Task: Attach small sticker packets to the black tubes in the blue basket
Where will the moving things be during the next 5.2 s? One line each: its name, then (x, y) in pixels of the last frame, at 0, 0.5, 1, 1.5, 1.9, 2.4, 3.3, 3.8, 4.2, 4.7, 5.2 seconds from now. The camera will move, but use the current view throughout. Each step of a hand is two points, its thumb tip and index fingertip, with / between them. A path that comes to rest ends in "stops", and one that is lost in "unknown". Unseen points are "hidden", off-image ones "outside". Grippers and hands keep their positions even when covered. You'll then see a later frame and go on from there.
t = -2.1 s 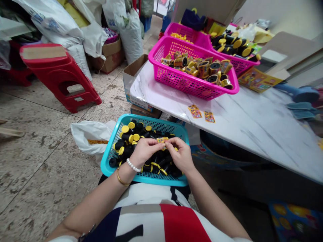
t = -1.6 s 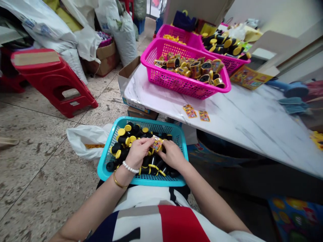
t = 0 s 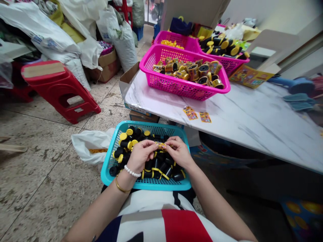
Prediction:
yellow printed sticker sleeve: (161, 146) (160, 146) (159, 146) (161, 145) (160, 147) (160, 148) (161, 148) (163, 149) (161, 152) stops
black tube with yellow cap: (168, 147) (172, 145) (169, 146) (168, 145) (165, 147) (163, 149) (163, 148) (164, 151) (162, 153) stops
left hand: (160, 144)/(158, 146) (158, 142)/(155, 145) (158, 143)/(156, 145) (160, 144)/(159, 140) (165, 148)/(163, 143) (164, 149)/(165, 144) (167, 151)/(167, 145) (163, 145)/(163, 151) (160, 143)/(162, 153) (160, 143)/(161, 154) (163, 145)/(163, 155)
right hand: (165, 145)/(164, 146) (175, 145)/(174, 139) (171, 147)/(172, 142) (170, 149)/(171, 142) (167, 151)/(167, 143) (170, 154)/(167, 145) (168, 150)/(167, 148) (169, 152)/(168, 150) (166, 153)/(165, 150) (166, 154)/(164, 153) (166, 156)/(168, 155)

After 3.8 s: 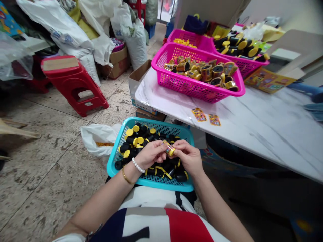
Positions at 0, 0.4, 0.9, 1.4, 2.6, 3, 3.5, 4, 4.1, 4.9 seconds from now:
yellow printed sticker sleeve: (169, 148) (166, 150) (166, 151) (166, 149) (237, 66) hidden hidden hidden hidden hidden
black tube with yellow cap: (170, 149) (168, 151) (166, 152) (167, 151) (238, 67) hidden hidden hidden hidden hidden
yellow printed sticker sleeve: (215, 120) (215, 120) (215, 120) (215, 120) (215, 120) (214, 118) (214, 117) (171, 146) (170, 145) (165, 144)
left hand: (169, 144)/(168, 150) (166, 141)/(167, 152) (166, 141)/(166, 152) (168, 144)/(168, 153) (169, 141)/(169, 147) (167, 142)/(167, 147) (168, 143)/(168, 146) (161, 139)/(161, 143) (163, 141)/(164, 144) (165, 144)/(165, 143)
right hand: (174, 151)/(174, 149) (171, 151)/(170, 148) (171, 153)/(169, 152) (170, 154)/(173, 154) (233, 80)/(244, 67) (219, 115)/(218, 114) (221, 115)/(221, 118) (176, 146)/(175, 147) (177, 145)/(175, 146) (168, 150)/(165, 149)

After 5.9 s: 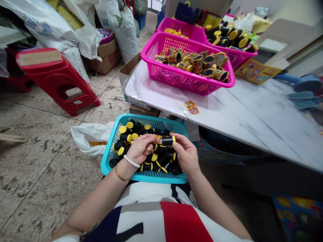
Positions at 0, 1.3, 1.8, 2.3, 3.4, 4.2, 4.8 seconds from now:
black tube with yellow cap: (168, 141) (165, 142) (163, 144) (161, 141) (165, 144) hidden hidden
left hand: (158, 136)/(155, 138) (155, 134)/(154, 139) (164, 144)/(163, 141) (163, 140)/(164, 137) (163, 138)/(163, 145) (162, 138)/(163, 140) (161, 138)/(162, 140)
right hand: (172, 143)/(171, 135) (167, 144)/(171, 139) (167, 149)/(167, 139) (164, 146)/(163, 135) (164, 147)/(164, 135) (219, 78)/(217, 75) (194, 105)/(194, 106)

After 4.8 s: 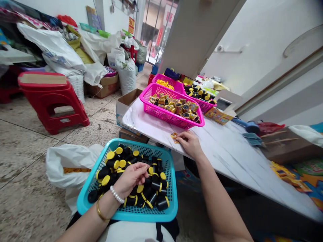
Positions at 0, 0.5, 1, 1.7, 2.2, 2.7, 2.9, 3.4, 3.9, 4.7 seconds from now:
yellow printed sticker sleeve: (176, 138) (152, 165) (148, 164) (145, 167) (147, 170) (148, 170) (147, 170) (147, 170) (147, 168) (147, 171)
left hand: (149, 166)/(149, 168) (145, 165)/(147, 167) (148, 167)/(149, 166) (143, 162)/(141, 166) (146, 165)/(143, 168) (148, 166)/(146, 168) (148, 166)/(147, 168) (147, 164)/(145, 169) (146, 163)/(145, 166) (153, 172)/(152, 170)
right hand: (177, 138)/(177, 138) (158, 164)/(156, 164) (151, 169)/(149, 168) (149, 174)/(149, 168) (154, 181)/(154, 170) (155, 178)/(152, 166) (156, 173)/(152, 166) (151, 176)/(152, 171) (151, 174)/(151, 165) (153, 179)/(154, 169)

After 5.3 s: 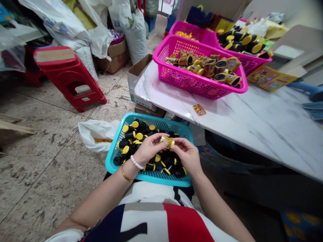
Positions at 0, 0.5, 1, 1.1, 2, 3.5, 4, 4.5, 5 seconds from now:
yellow printed sticker sleeve: (199, 110) (199, 110) (199, 110) (199, 110) (199, 110) (167, 137) (160, 138) (166, 139) (166, 140)
left hand: (169, 143)/(169, 137) (169, 140)/(167, 147) (168, 139)/(168, 147) (168, 139)/(166, 147) (168, 138)/(169, 142) (160, 138)/(162, 138) (166, 141)/(161, 134) (167, 140)/(161, 140) (165, 139)/(159, 140)
right hand: (171, 146)/(171, 140) (171, 149)/(171, 145) (170, 148)/(171, 146) (169, 148)/(168, 143) (264, 49)/(313, 2) (174, 136)/(171, 134) (168, 140)/(167, 133) (169, 137)/(169, 139) (170, 138)/(171, 139)

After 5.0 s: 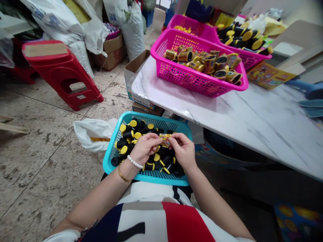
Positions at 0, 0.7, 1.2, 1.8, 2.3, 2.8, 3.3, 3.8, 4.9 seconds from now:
black tube with yellow cap: hidden hidden (173, 143) (171, 139) (174, 139) (169, 141) (166, 144) (168, 142) (169, 145)
left hand: (164, 139)/(158, 139) (162, 137)/(161, 139) (160, 136)/(162, 136) (159, 134)/(159, 138) (162, 135)/(162, 138) (165, 139)/(163, 139) (167, 141)/(166, 141) (170, 142)/(169, 138) (167, 138)/(167, 145)
right hand: (169, 138)/(170, 138) (166, 144)/(164, 144) (172, 148)/(170, 138) (170, 142)/(175, 137) (170, 141)/(176, 137) (171, 147)/(174, 137) (169, 149)/(169, 141) (170, 147)/(171, 141) (167, 150)/(166, 142)

